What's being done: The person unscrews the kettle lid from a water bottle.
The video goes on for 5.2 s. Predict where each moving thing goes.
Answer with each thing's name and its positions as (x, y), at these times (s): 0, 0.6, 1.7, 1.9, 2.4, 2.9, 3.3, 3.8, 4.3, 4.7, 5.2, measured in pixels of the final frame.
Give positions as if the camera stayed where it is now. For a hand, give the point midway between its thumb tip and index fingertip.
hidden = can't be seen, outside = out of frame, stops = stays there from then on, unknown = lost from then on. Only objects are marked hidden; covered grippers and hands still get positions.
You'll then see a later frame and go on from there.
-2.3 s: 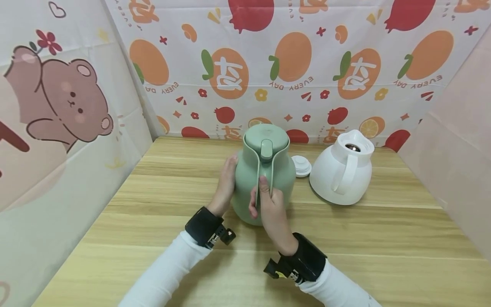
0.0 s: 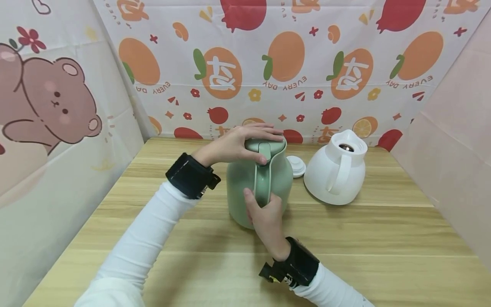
left hand: (261, 150) (266, 150) (253, 142) (253, 142) (257, 141) (260, 142) (254, 143) (261, 145) (251, 143) (251, 145) (258, 145)

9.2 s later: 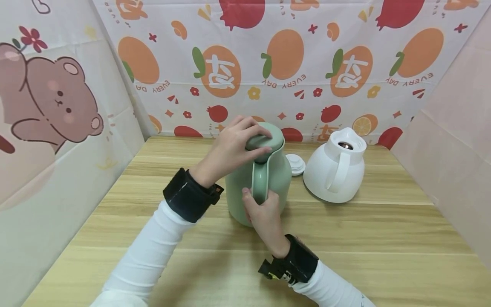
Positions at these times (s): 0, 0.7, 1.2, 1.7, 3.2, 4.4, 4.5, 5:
left hand: (257, 145) (249, 144) (253, 144) (251, 144) (247, 143) (261, 139) (265, 138) (272, 141)

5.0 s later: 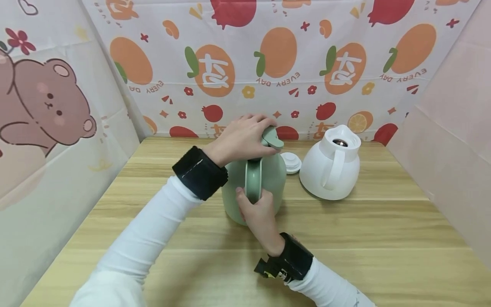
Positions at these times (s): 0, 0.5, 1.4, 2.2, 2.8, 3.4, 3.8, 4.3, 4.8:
green kettle lid with white underside: (257, 134) (258, 132) (212, 114) (183, 159) (183, 183) (193, 188) (196, 191) stops
left hand: (265, 139) (262, 130) (191, 90) (157, 145) (155, 173) (164, 179) (166, 181) (159, 186) unknown

